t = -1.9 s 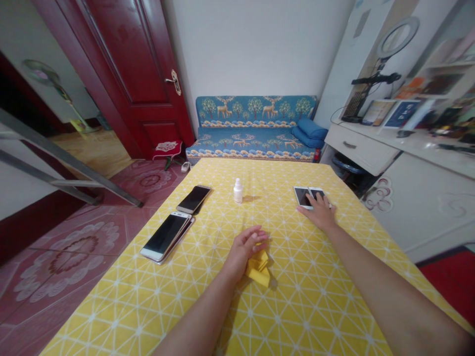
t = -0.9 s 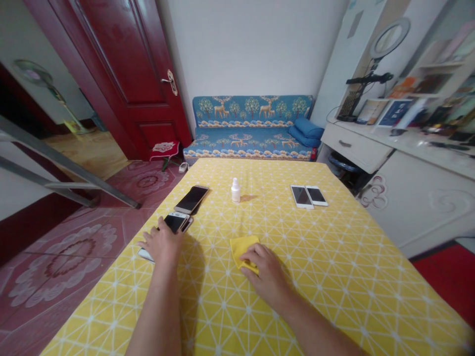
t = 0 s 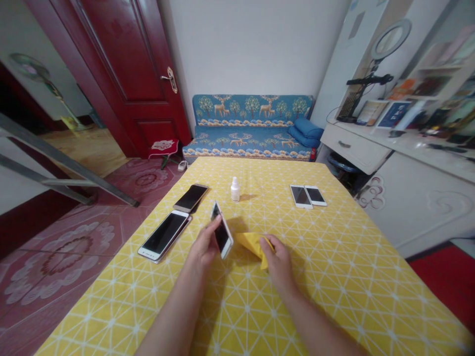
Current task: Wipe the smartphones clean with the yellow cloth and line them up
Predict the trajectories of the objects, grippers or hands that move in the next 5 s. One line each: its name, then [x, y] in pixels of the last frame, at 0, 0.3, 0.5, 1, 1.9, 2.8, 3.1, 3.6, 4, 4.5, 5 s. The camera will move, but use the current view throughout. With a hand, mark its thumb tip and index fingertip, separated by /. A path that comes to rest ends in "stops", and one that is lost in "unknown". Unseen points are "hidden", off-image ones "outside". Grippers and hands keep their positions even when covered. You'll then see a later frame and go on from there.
yellow cloth: [255, 246] [277, 232] [288, 227] [269, 227] [253, 234] [247, 244] [257, 236] [270, 227] [282, 233] [284, 228] [268, 231]
white smartphone with white back: [221, 230] [247, 236] [254, 237] [261, 242] [257, 239] [241, 225] [245, 229] [263, 247] [264, 259] [262, 250] [255, 237]
left hand: [222, 217]/[221, 217] [239, 226]/[256, 224] [244, 230]/[266, 233] [253, 236]/[269, 236] [251, 234]/[267, 237] [233, 223]/[251, 219] [238, 225]/[252, 223] [256, 237]/[267, 233] [258, 243]/[277, 252] [252, 234]/[275, 243] [250, 233]/[256, 227]
right hand: [262, 239]/[258, 244] [287, 227]/[281, 228] [289, 227]/[289, 223] [274, 236]/[266, 222] [259, 250]/[249, 231] [257, 259]/[243, 243] [262, 250]/[251, 233] [274, 238]/[270, 219] [285, 233]/[277, 223] [288, 231]/[280, 225] [272, 242]/[264, 227]

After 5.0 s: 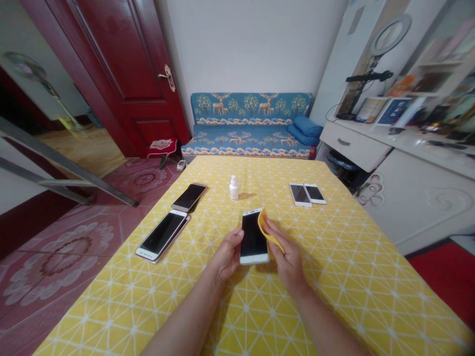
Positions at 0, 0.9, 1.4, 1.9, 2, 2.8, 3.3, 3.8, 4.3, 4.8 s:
yellow cloth: [266, 229] [240, 249] [293, 233] [279, 231] [279, 235] [269, 233] [240, 243] [245, 235] [263, 232] [244, 243]
white smartphone with white back: [253, 236] [240, 221] [242, 226] [253, 243] [257, 249] [252, 248] [245, 228] [252, 243] [259, 254] [241, 226]
left hand: [249, 232]/[255, 226] [236, 225]/[237, 221] [238, 224]/[238, 215] [263, 252]/[263, 223] [265, 257]/[265, 225] [249, 232]/[267, 235] [236, 224]/[258, 226] [248, 230]/[263, 233] [252, 234]/[267, 245] [237, 225]/[249, 226]
right hand: [270, 241]/[263, 225] [248, 267]/[232, 255] [302, 227]/[298, 227] [284, 238]/[282, 220] [282, 240]/[280, 221] [270, 237]/[269, 216] [236, 269]/[229, 241] [245, 254]/[237, 232] [263, 238]/[259, 218] [246, 261]/[234, 242]

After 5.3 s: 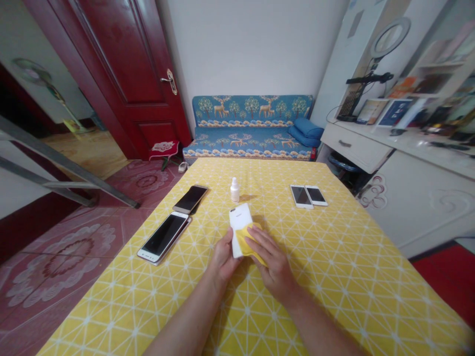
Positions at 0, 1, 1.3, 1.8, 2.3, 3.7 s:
yellow cloth: [250, 242] [270, 238] [248, 237] [278, 234] [274, 235] hidden
white smartphone with white back: [242, 230] [240, 228] [228, 223] [242, 234] [249, 253] [250, 229]
left hand: [233, 228]/[246, 225] [244, 231]/[240, 219] [232, 229]/[229, 218] [242, 229]/[241, 217] [248, 243]/[264, 233] [248, 230]/[251, 230]
right hand: [257, 256]/[246, 238] [275, 237]/[272, 219] [249, 254]/[246, 231] [286, 235]/[274, 230] [282, 235]/[275, 221] [257, 256]/[249, 247]

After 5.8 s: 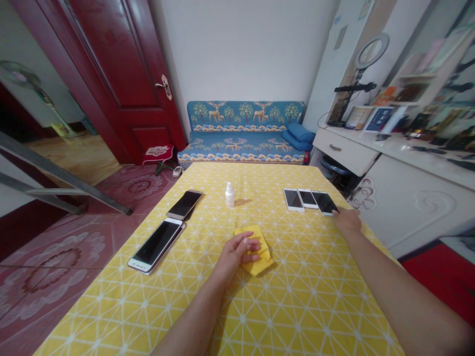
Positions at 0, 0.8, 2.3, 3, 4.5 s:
yellow cloth: [256, 253] [247, 247] [269, 236] [241, 243] [240, 244]
smartphone in brown case: [156, 244] [158, 242] [236, 233] [242, 237] [250, 244]
left hand: [251, 237]/[253, 234] [173, 231]/[153, 223] [228, 228]/[245, 225] [232, 231]/[250, 234] [244, 249]/[254, 239]
right hand: [333, 210]/[333, 208] [242, 266]/[240, 245] [271, 242]/[265, 229] [243, 264]/[232, 245] [246, 266]/[234, 248]

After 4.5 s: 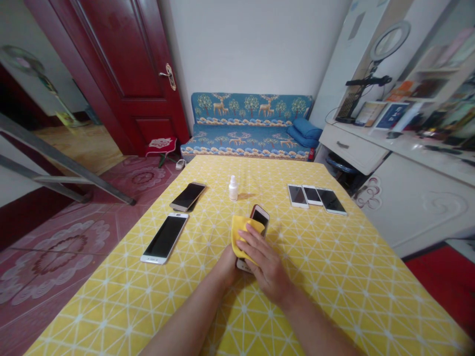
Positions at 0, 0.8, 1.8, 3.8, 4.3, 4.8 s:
yellow cloth: [245, 236] [251, 237] [279, 235] [249, 233] [271, 221] [255, 222]
smartphone in brown case: [253, 237] [240, 230] [249, 244] [243, 240] [255, 244] [248, 253]
left hand: [247, 242]/[257, 233] [231, 222]/[247, 221] [243, 229]/[265, 237] [243, 230]/[258, 235] [256, 240]/[267, 245] [247, 231]/[259, 234]
right hand: [249, 258]/[238, 240] [253, 255]/[242, 237] [279, 233]/[274, 220] [255, 256]/[250, 232] [277, 235]/[280, 215] [257, 248]/[255, 224]

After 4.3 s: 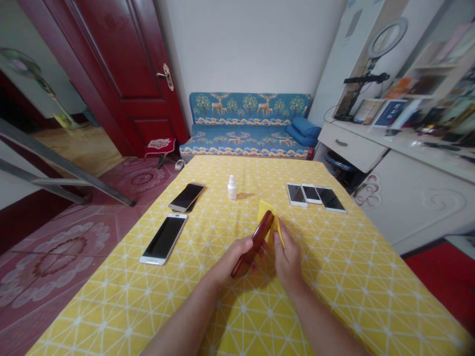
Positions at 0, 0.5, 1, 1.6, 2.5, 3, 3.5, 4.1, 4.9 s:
yellow cloth: [269, 221] [253, 221] [225, 247] [242, 236] [250, 254] [250, 254] [250, 254] [245, 253] [286, 230]
smartphone in brown case: [253, 243] [247, 253] [233, 237] [217, 220] [298, 226] [307, 227] stops
large white smartphone: [164, 238] [164, 238] [164, 238] [164, 238] [164, 238] [164, 238] [164, 238] [172, 237] [240, 240]
left hand: [255, 240]/[266, 245] [246, 231]/[258, 233] unknown
right hand: [275, 234]/[279, 214] [256, 248]/[254, 224] [235, 277]/[221, 254] [250, 256]/[241, 248] [310, 230]/[311, 231] [308, 236]/[318, 236] [297, 237]/[307, 225] [248, 295]/[243, 252] [292, 228]/[289, 222]

